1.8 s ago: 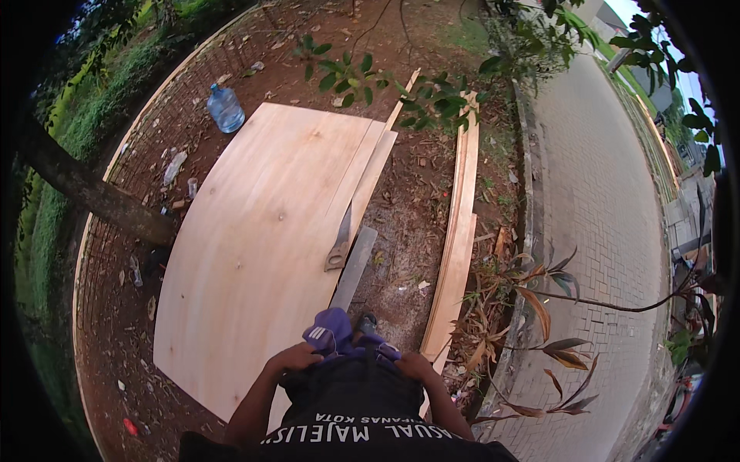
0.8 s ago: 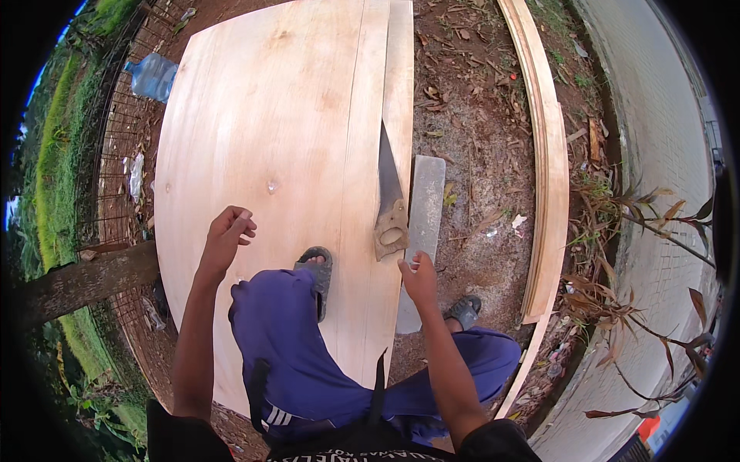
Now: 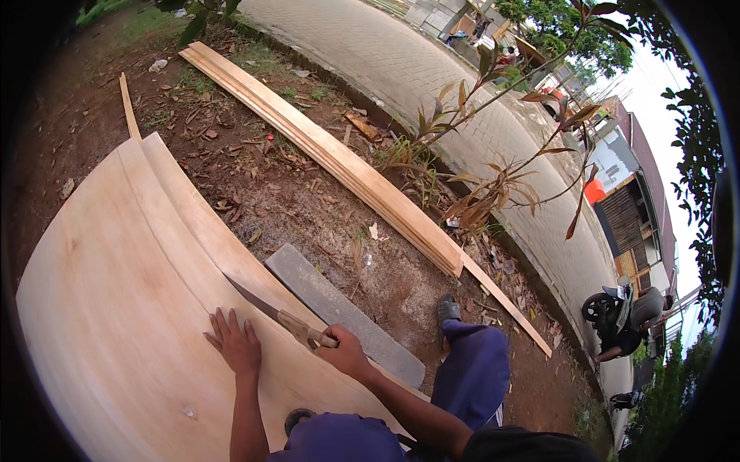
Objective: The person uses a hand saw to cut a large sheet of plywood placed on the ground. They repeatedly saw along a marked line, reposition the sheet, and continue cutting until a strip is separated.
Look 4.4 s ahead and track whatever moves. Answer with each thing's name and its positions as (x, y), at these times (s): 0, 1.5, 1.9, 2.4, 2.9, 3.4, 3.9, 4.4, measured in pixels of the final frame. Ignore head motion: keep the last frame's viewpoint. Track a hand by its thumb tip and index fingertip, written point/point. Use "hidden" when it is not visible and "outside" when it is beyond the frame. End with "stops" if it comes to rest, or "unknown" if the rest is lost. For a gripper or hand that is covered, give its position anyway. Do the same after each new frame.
hand saw with wooden handle: (277, 315) (330, 354) (293, 330) (284, 322) stops
right hand: (318, 350)/(322, 334) (392, 396)/(381, 376) (338, 371)/(328, 350) (331, 365)/(321, 344) stops

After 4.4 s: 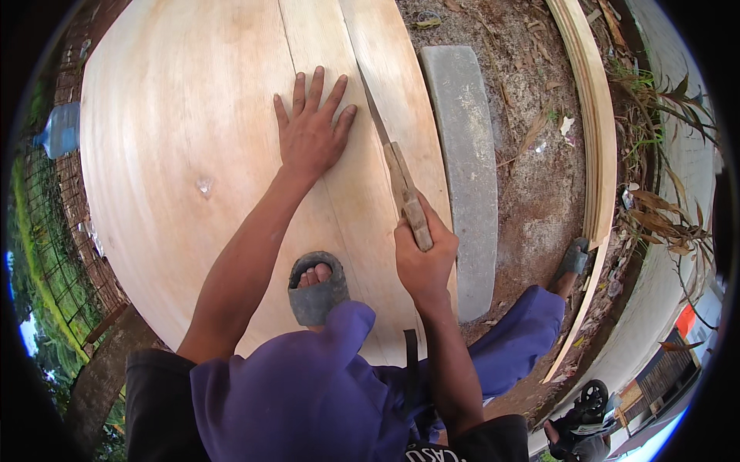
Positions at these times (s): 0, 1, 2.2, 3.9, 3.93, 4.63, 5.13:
hand saw with wooden handle: (388, 148) (389, 150) (408, 225) (418, 268) (413, 244) (391, 171) (393, 174)
right hand: (403, 235)/(414, 201) (404, 242)/(416, 208) (418, 317)/(434, 285) (429, 332)/(441, 302) (425, 318)/(437, 287) (406, 254)/(416, 222) (409, 258)/(419, 225)

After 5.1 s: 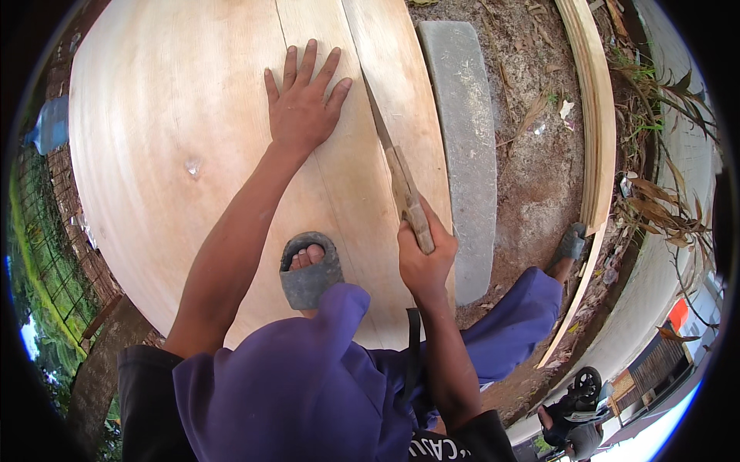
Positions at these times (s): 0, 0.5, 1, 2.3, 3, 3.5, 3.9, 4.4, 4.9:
hand saw with wooden handle: (391, 150) (391, 157) (389, 156) (409, 233) (378, 210) (366, 238) (381, 219) (312, 120) (334, 177)
right hand: (407, 238)/(417, 204) (406, 242)/(416, 207) (406, 242)/(417, 209) (421, 306)/(431, 278) (400, 329)/(415, 300) (384, 358)/(398, 334) (393, 364)/(409, 336) (330, 203)/(343, 164) (348, 276)/(360, 240)

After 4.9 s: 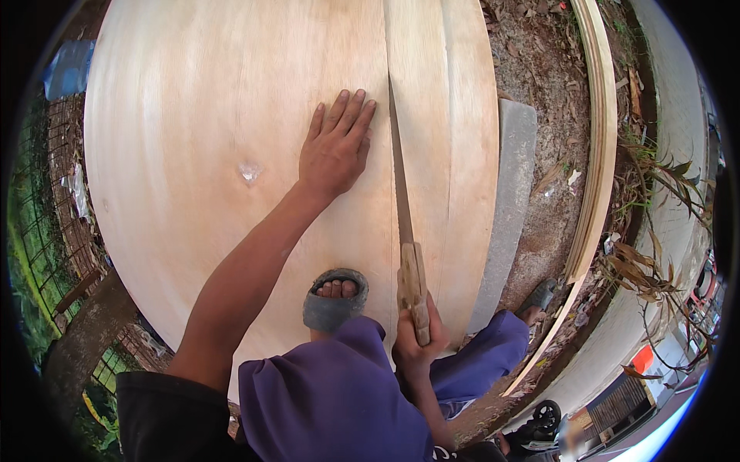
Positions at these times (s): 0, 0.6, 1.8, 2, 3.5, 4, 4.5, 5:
hand saw with wooden handle: (405, 219) (400, 152) (398, 163) (406, 247) (405, 266) (402, 264) (404, 273) (402, 275)
right hand: (406, 307)/(422, 278) (401, 239)/(418, 209) (398, 243)/(415, 212) (403, 322)/(420, 295) (405, 345)/(419, 322) (402, 339)/(416, 314) (402, 349)/(417, 324) (399, 348)/(414, 325)

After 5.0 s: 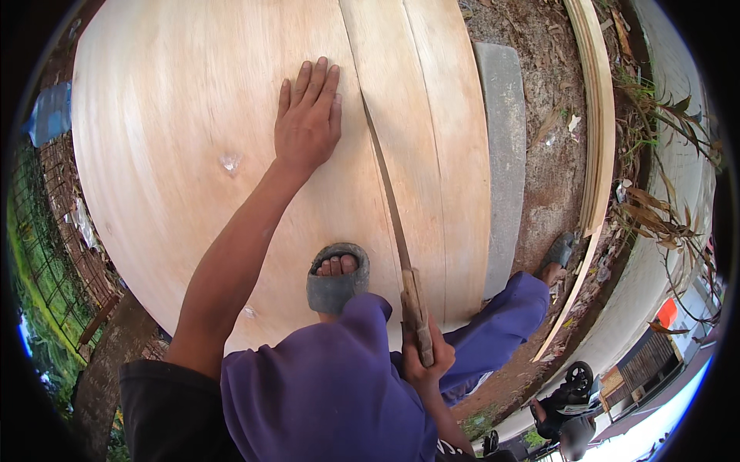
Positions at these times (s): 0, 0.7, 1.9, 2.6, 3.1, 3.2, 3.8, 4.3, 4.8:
hand saw with wooden handle: (401, 243) (380, 146) (397, 232) (390, 206) (392, 204) (384, 163) (391, 206) (387, 207) (390, 215)
right hand: (408, 321)/(421, 295) (392, 235)/(404, 202) (405, 312)/(417, 286) (397, 277)/(409, 246) (398, 271)/(410, 241) (392, 239)/(403, 209) (399, 281)/(410, 249) (393, 276)/(405, 244) (396, 284)/(408, 256)

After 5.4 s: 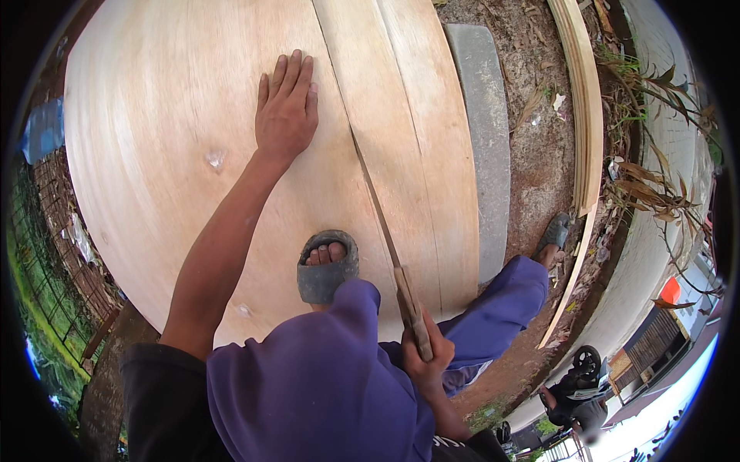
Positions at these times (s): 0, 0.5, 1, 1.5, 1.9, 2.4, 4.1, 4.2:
hand saw with wooden handle: (391, 248) (391, 247) (390, 252) (358, 110) (474, 105) (486, 114) (468, 158) (468, 159)
right hand: (408, 331)/(418, 305) (406, 327)/(416, 303) (407, 334)/(417, 307) (375, 203)/(392, 164) (457, 204)/(482, 180) (453, 213)/(480, 190) (443, 233)/(464, 195) (445, 233)/(465, 196)

